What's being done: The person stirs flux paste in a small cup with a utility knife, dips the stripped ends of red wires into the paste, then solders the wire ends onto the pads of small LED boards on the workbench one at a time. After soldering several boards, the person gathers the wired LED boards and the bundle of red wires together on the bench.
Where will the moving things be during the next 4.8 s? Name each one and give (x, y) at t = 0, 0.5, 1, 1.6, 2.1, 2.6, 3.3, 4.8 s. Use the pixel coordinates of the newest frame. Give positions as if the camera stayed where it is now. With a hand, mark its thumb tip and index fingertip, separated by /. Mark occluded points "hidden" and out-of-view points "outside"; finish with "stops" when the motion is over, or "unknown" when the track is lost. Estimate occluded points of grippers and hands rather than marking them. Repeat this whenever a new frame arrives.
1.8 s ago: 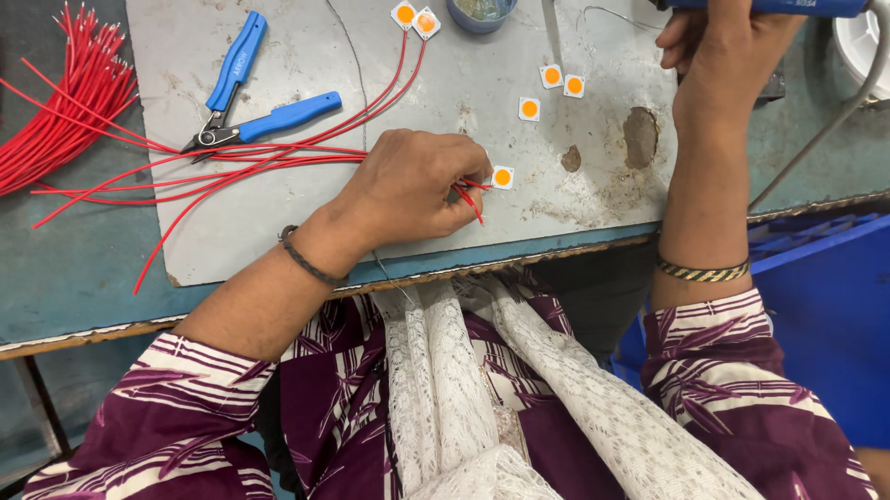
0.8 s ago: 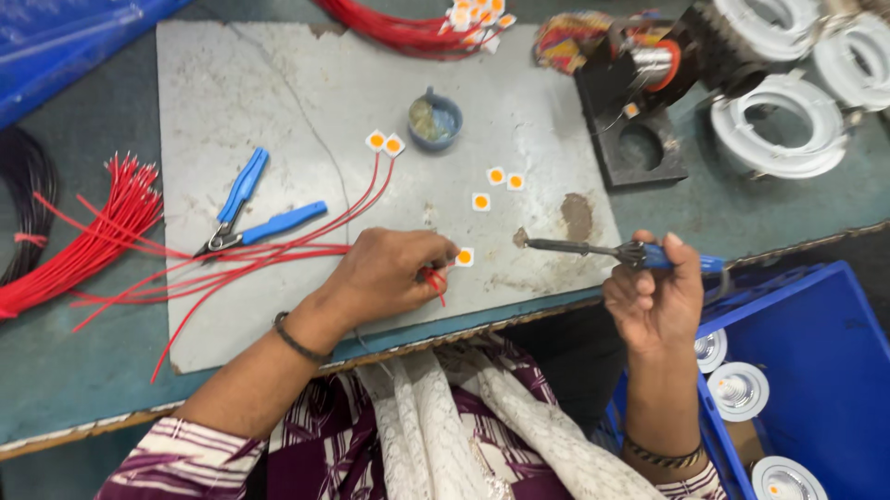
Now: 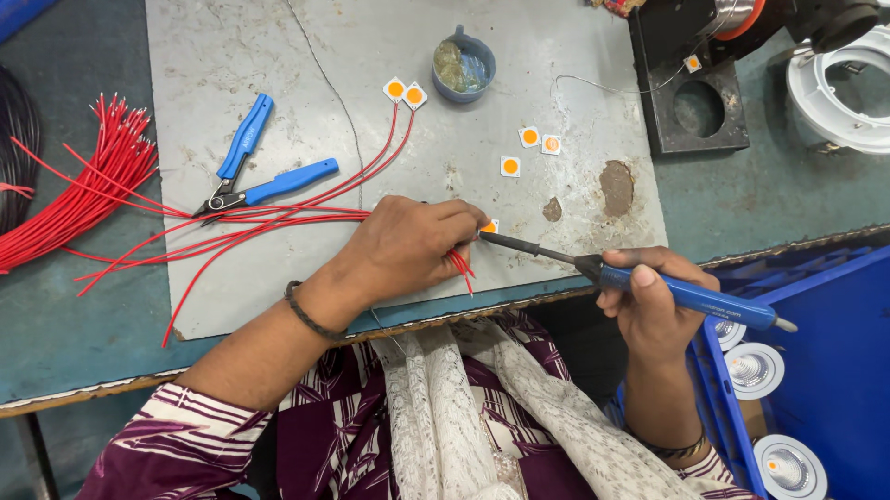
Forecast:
blue soldering iron: (633, 278) (641, 286) (642, 271) (650, 273) (675, 234) (548, 152) (535, 169) (679, 279)
white LED board with orange dot: (489, 226) (489, 226) (489, 226) (489, 226) (489, 229) (429, 117) (418, 102) (418, 102)
white LED board with orange dot: (510, 167) (510, 167) (510, 167) (510, 167) (510, 167) (511, 166) (495, 207) (496, 222)
left hand: (460, 245)/(474, 231) (460, 248)/(467, 236) (462, 251)/(471, 232) (469, 254)/(472, 234) (466, 254)/(472, 234) (433, 163)/(426, 146) (458, 212)/(463, 199) (467, 237)/(478, 221)
right hand: (644, 269)/(616, 254) (635, 271)/(613, 260) (633, 252)/(613, 244) (632, 254)/(611, 244) (684, 225)/(656, 206) (534, 181)/(534, 158) (497, 219)/(521, 178) (688, 276)/(704, 254)

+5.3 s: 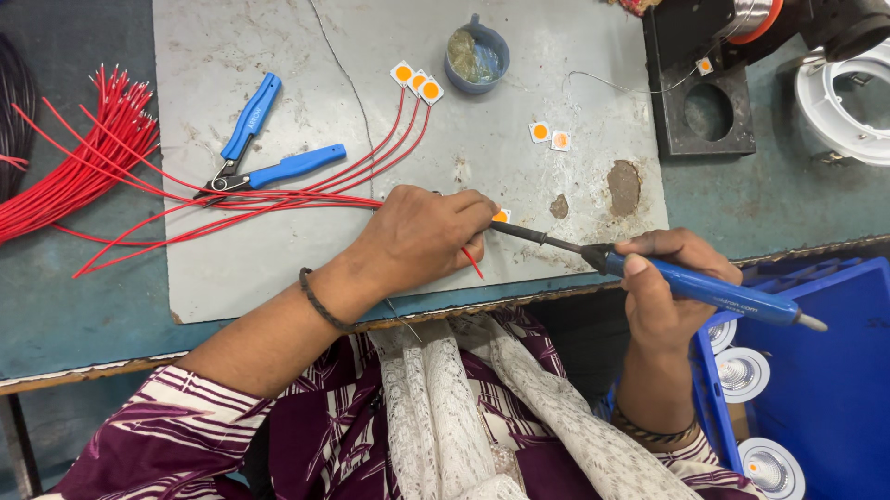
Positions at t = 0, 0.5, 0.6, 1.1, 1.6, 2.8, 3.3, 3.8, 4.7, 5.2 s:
blue soldering iron: (651, 271) (663, 273) (658, 273) (652, 270) (661, 265) (557, 140) (534, 160) (563, 174) (635, 243) (641, 251)
white LED board with orange dot: (540, 132) (540, 132) (540, 132) (540, 132) (540, 132) (516, 180) (496, 199) stops
left hand: (473, 232)/(484, 216) (474, 233)/(479, 220) (474, 233)/(480, 219) (475, 231)/(480, 219) (474, 231)/(478, 220) (465, 190)/(468, 177) (465, 218)/(462, 207) (465, 228)/(472, 206) (468, 222)/(478, 204) (467, 221)/(478, 203)
right hand: (635, 256)/(630, 247) (646, 260)/(643, 253) (642, 261)/(638, 255) (633, 260)/(627, 251) (653, 254)/(643, 248) (518, 191)/(542, 147) (499, 212)/(519, 172) (544, 208)/(563, 164) (626, 225)/(616, 222) (629, 231)/(620, 227)

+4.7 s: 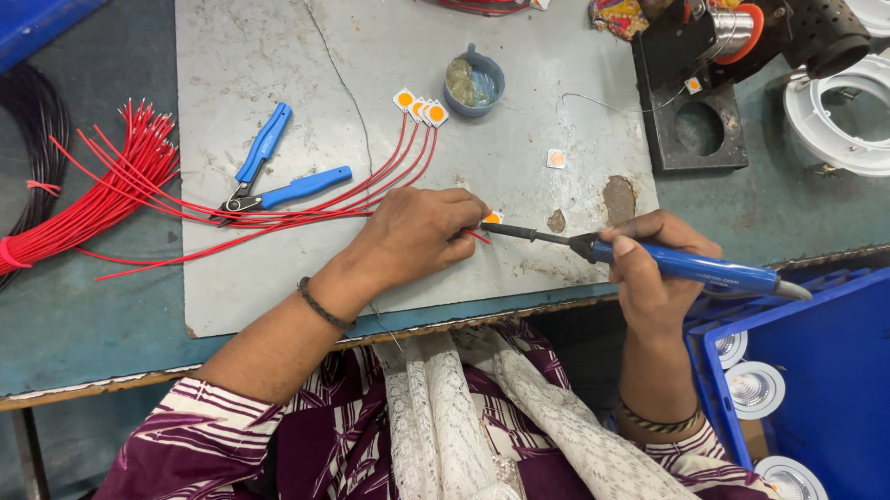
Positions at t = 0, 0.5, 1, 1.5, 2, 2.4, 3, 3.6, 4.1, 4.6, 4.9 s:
blue soldering iron: (633, 256) (638, 263) (634, 261) (657, 260) (598, 142) (576, 178) (539, 192) (541, 203) (613, 231) (654, 286) (649, 281)
white LED board with orange dot: (492, 218) (492, 218) (492, 218) (492, 218) (488, 220) (453, 113) (445, 123) stops
white LED board with orange dot: (556, 158) (556, 158) (556, 158) (556, 158) (554, 159) (545, 205) (495, 227) (496, 237) stops
small bunch of red wires: (289, 224) (290, 223) (291, 224) (290, 224) (285, 223) (269, 227) (288, 225) stops
left hand: (470, 238)/(479, 220) (469, 237)/(479, 219) (470, 237)/(480, 219) (470, 240)/(477, 221) (463, 239)/(469, 223) (444, 166)/(440, 150) (476, 235)/(478, 224) (476, 254)/(475, 240) (475, 255)/(469, 242) (478, 258)/(473, 244) (478, 259)/(476, 245)
right hand: (623, 237)/(613, 235) (626, 244)/(617, 240) (618, 240)/(609, 238) (646, 241)/(634, 239) (583, 173)/(586, 136) (547, 215)/(558, 173) (504, 237)/(522, 194) (505, 248)/(527, 207) (604, 260)/(628, 217) (656, 275)/(647, 265) (640, 269)/(631, 262)

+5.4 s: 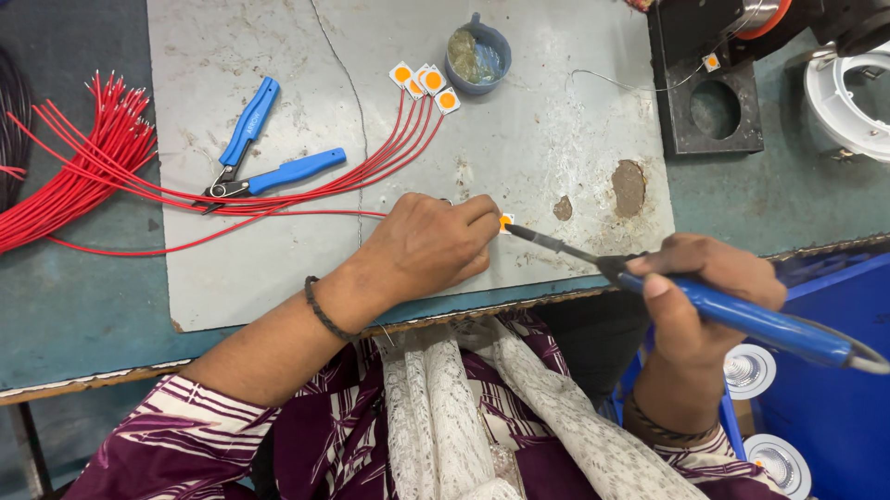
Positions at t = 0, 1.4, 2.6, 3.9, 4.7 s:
blue soldering iron: (674, 287) (738, 91) (726, 160) (687, 116) (668, 256)
right hand: (644, 272)/(647, 265) (769, 69)/(756, 91) (757, 140)/(738, 154) (693, 88)/(682, 107) (660, 239)/(644, 236)

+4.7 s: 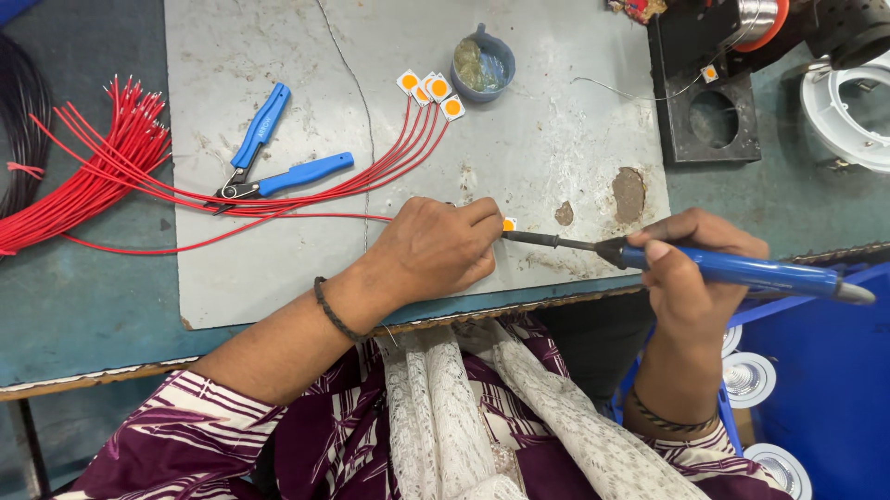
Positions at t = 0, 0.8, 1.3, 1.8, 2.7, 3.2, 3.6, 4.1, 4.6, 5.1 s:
blue soldering iron: (667, 261) (669, 263) (684, 265) (662, 261) (675, 253) (654, 240) (671, 246) (728, 282) (731, 289) (710, 279)
small bunch of red wires: (285, 215) (284, 216) (285, 215) (286, 215) (287, 216) (286, 213) (284, 208) (252, 203) (247, 198) (278, 242)
left hand: (486, 249)/(478, 236) (486, 248)/(476, 238) (488, 248)/(476, 237) (488, 248)/(476, 237) (489, 247)/(478, 237) (488, 243)/(477, 235) (487, 236)/(477, 228) (436, 134)/(413, 109) (415, 143)/(404, 137) (466, 232)/(459, 226)
right hand: (659, 244)/(644, 242) (657, 250)/(643, 243) (671, 253)/(654, 250) (652, 245)/(638, 237) (658, 237)/(641, 230) (630, 231)/(617, 222) (646, 234)/(634, 227) (732, 267)/(712, 261) (748, 277)/(730, 273) (722, 267)/(701, 263)

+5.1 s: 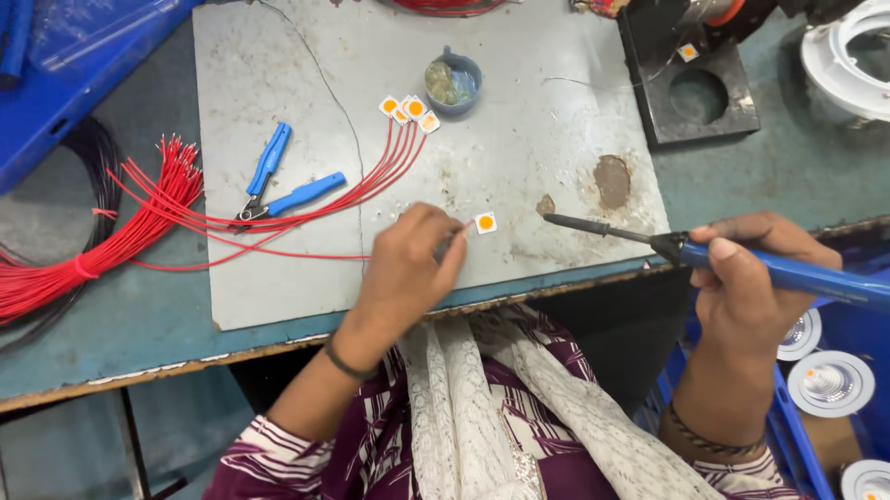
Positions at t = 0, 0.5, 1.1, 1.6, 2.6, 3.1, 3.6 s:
blue soldering iron: (716, 258) (682, 252) (637, 246) (637, 250) (612, 252) (628, 244) (666, 243)
left hand: (461, 235)/(454, 229) (475, 251)/(472, 243) stops
right hand: (725, 244)/(707, 243) (679, 236)/(669, 232) (611, 237)/(604, 232) (602, 246)/(600, 231) (574, 249)/(573, 243) (583, 241)/(580, 230) (621, 236)/(618, 225)

